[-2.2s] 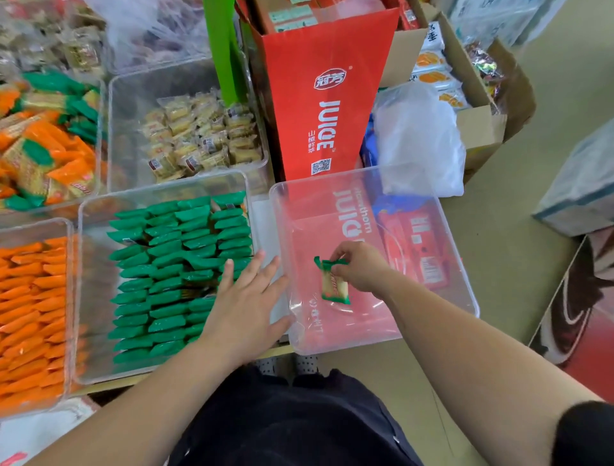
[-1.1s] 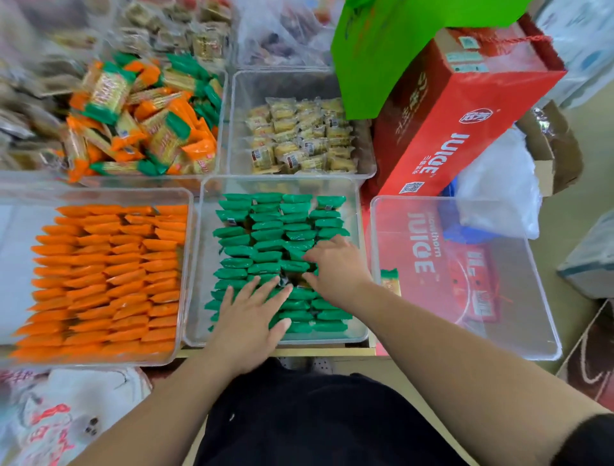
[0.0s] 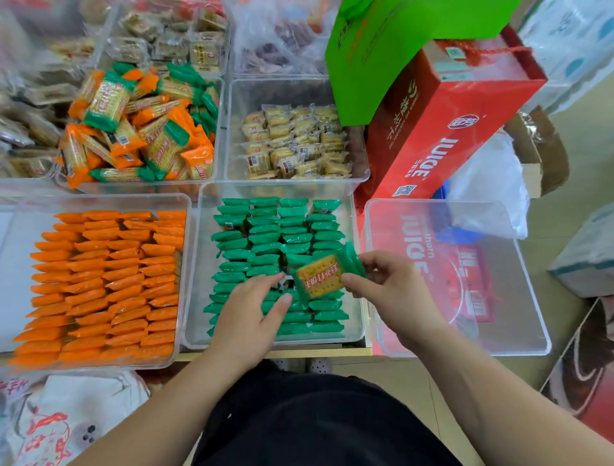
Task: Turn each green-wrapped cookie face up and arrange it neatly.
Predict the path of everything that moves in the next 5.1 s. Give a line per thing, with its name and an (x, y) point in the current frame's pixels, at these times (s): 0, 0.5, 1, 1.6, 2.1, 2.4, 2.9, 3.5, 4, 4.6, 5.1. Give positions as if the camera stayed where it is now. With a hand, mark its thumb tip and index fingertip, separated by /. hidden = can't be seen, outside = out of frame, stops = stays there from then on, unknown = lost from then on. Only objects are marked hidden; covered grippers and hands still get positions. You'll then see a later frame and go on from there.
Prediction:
green-wrapped cookie packet: (322, 275) (370, 320) (407, 328) (409, 327) (374, 298) (348, 268) (298, 279) (296, 284) (296, 284) hidden hidden
green-wrapped cookie packet: hidden hidden hidden hidden hidden hidden (297, 258) (297, 262) (310, 254) (349, 312) (385, 328)
left hand: (289, 290)/(286, 275) (323, 319)/(322, 318) (357, 325)/(349, 309) (367, 331)/(356, 321) (323, 308)/(335, 290) (296, 298)/(294, 267) (288, 312)/(282, 283) (296, 312)/(285, 277) (300, 298)/(288, 276) (302, 311)/(309, 311) (335, 333)/(337, 329)
right hand: (343, 278)/(347, 267) (413, 311)/(412, 321) (468, 336)/(438, 308) (456, 319)/(469, 326) (423, 283)/(401, 290) (372, 274)/(374, 250) (307, 282)/(302, 270) (307, 271)/(306, 261) (315, 256)/(323, 248) (388, 314)/(393, 319) (440, 338)/(425, 327)

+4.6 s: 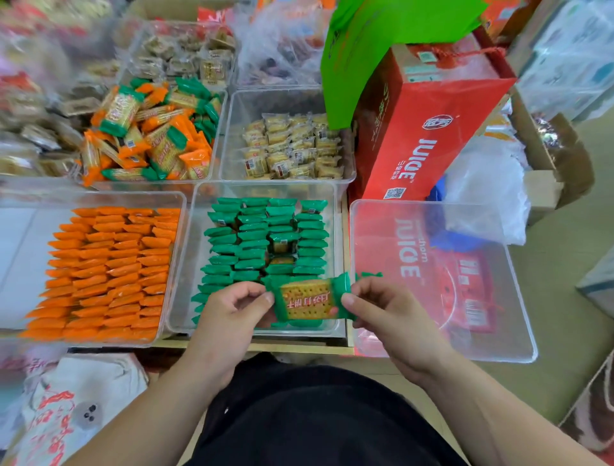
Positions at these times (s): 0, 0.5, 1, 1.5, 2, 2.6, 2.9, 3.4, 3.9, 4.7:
green-wrapped cookie packet: (308, 299) (328, 309) (326, 295) (327, 307) (324, 267) (323, 257) (316, 250) (283, 247) (276, 259) hidden
green-wrapped cookie packet: hidden hidden hidden hidden hidden hidden hidden (237, 254) (225, 273) (291, 268)
left hand: (267, 298)/(274, 298) (277, 310)/(282, 308) (268, 317)/(283, 290) (283, 295)/(284, 299) (275, 286)/(284, 274) (283, 266)/(280, 262) (272, 258)/(267, 270) (220, 257)/(222, 259) (207, 270)/(209, 275) (245, 270)/(254, 268)
right hand: (339, 299)/(347, 306) (373, 318)/(373, 313) (374, 320)/(360, 295) (367, 290)/(381, 310) (351, 271)/(356, 262) (341, 266)/(339, 250) (331, 257)/(330, 244) (288, 250)/(289, 235) (290, 277)/(288, 281) (331, 273)/(325, 276)

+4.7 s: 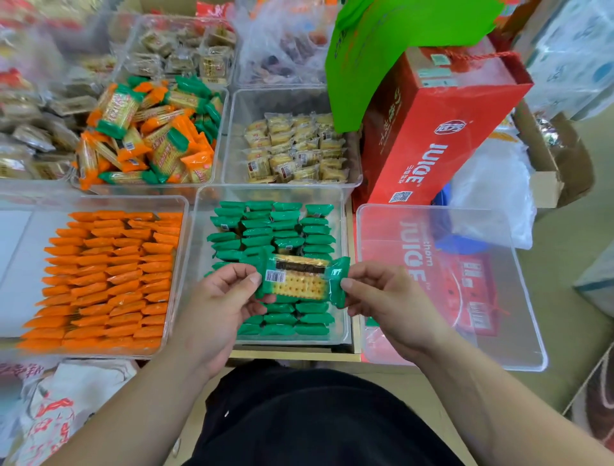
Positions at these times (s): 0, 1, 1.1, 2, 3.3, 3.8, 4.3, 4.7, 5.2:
green-wrapped cookie packet: (301, 280) (355, 295) (353, 311) (318, 265) (287, 261) (282, 260) hidden hidden hidden
green-wrapped cookie packet: hidden hidden hidden (287, 240) (293, 242) (276, 234) (294, 287) (321, 301) (334, 313)
left hand: (253, 282)/(262, 279) (296, 310)/(308, 295) (292, 302)/(301, 303) (271, 286)/(273, 262) (279, 248)/(277, 245) (265, 232)/(265, 231) (257, 297)/(256, 298) (273, 317)/(272, 317) (287, 329)/(298, 308)
right hand: (342, 285)/(337, 289) (396, 303)/(390, 300) (395, 292)/(407, 315) (341, 267)/(350, 248) (299, 280)/(297, 276) (313, 272)/(309, 266) (332, 299)/(327, 300) (371, 314)/(368, 312) (379, 313)/(370, 305)

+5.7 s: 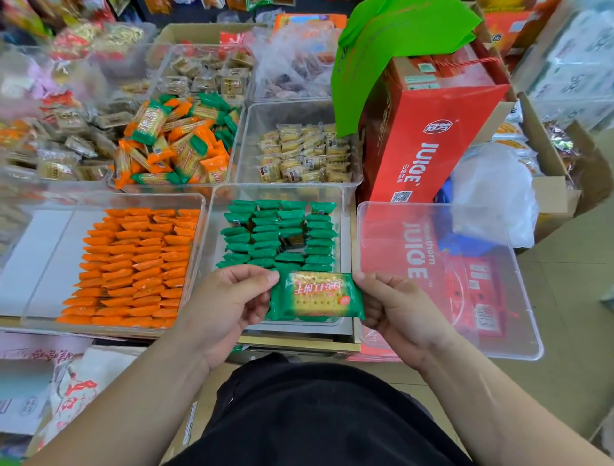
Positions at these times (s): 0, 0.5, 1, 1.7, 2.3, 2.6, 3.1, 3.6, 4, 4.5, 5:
green-wrapped cookie packet: (316, 296) (312, 262) (295, 237) (289, 247) (288, 250) (288, 250) hidden hidden hidden hidden hidden
green-wrapped cookie packet: hidden hidden hidden (286, 229) (286, 229) (285, 225) (305, 236) (336, 270) (351, 279) (352, 293) (349, 295)
left hand: (276, 278)/(277, 285) (280, 266)/(280, 257) (275, 257)/(270, 250) (262, 271)/(254, 241) (263, 270)/(254, 240) (263, 269)/(255, 241) (279, 262)/(277, 248) (297, 273)/(298, 269) (313, 278)/(311, 274) (306, 296)/(312, 276) (303, 282)/(306, 289)
right hand: (355, 273)/(374, 298) (347, 253)/(337, 263) (317, 235)/(316, 232) (299, 261)/(296, 254) (294, 240)/(298, 235) (302, 233)/(301, 232) (328, 247)/(334, 242) (373, 275)/(372, 283) (386, 286)/(384, 286) (378, 318)/(370, 299) (382, 286)/(386, 301)

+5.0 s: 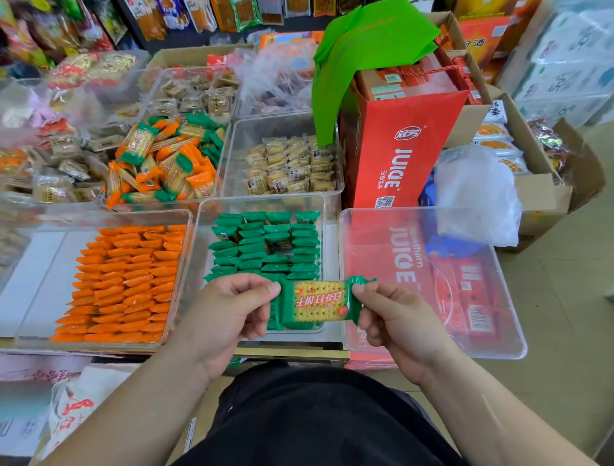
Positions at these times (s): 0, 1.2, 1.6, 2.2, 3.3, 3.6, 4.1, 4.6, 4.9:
green-wrapped cookie packet: (319, 301) (273, 243) (275, 248) (279, 252) hidden hidden hidden hidden hidden
green-wrapped cookie packet: hidden hidden (275, 232) (276, 233) (287, 252) (290, 267) (302, 287) (301, 288) (296, 302)
left hand: (276, 290)/(277, 297) (250, 271)/(243, 245) (248, 274)/(242, 251) (273, 279)/(270, 259) (263, 259)/(268, 257) (257, 274)/(260, 269) (256, 298)/(263, 300) (252, 311)/(260, 289) (254, 287)/(255, 302)
right hand: (354, 290)/(358, 305) (286, 255)/(273, 240) (289, 255)/(283, 251) (283, 237)/(287, 232) (309, 261)/(314, 266) (326, 270)/(324, 274) (339, 279)/(341, 284) (344, 304)/(327, 282) (334, 291)/(348, 313)

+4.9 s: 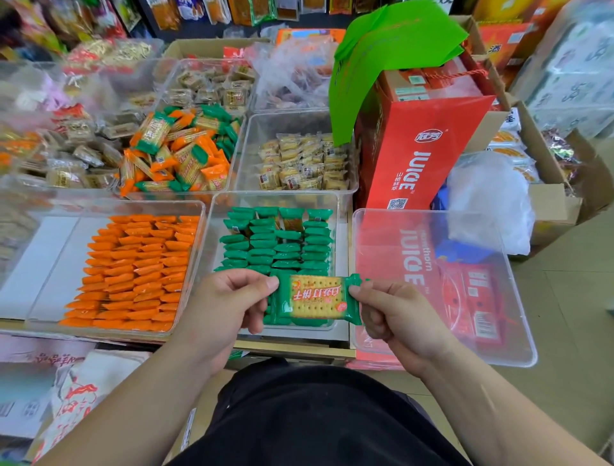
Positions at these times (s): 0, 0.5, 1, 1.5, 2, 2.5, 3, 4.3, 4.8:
green-wrapped cookie packet: (315, 298) (311, 275) (301, 236) (303, 229) (286, 223) (286, 239) hidden hidden hidden
green-wrapped cookie packet: hidden hidden hidden hidden (253, 204) (234, 239) (269, 243) (337, 265) (332, 282)
left hand: (273, 281)/(274, 296) (268, 269)/(276, 272) (264, 242)/(263, 229) (285, 232)/(285, 229) (248, 206)/(248, 203) (226, 242)/(223, 239) (247, 248)/(242, 237) (284, 266)/(295, 255) (288, 268)/(287, 280)
right hand: (351, 290)/(367, 312) (354, 263)/(341, 271) (320, 244)/(321, 227) (317, 241)/(315, 225) (297, 235)/(292, 219) (295, 250)/(294, 247) (299, 243)/(299, 258) (380, 270)/(377, 262) (369, 274)/(389, 297)

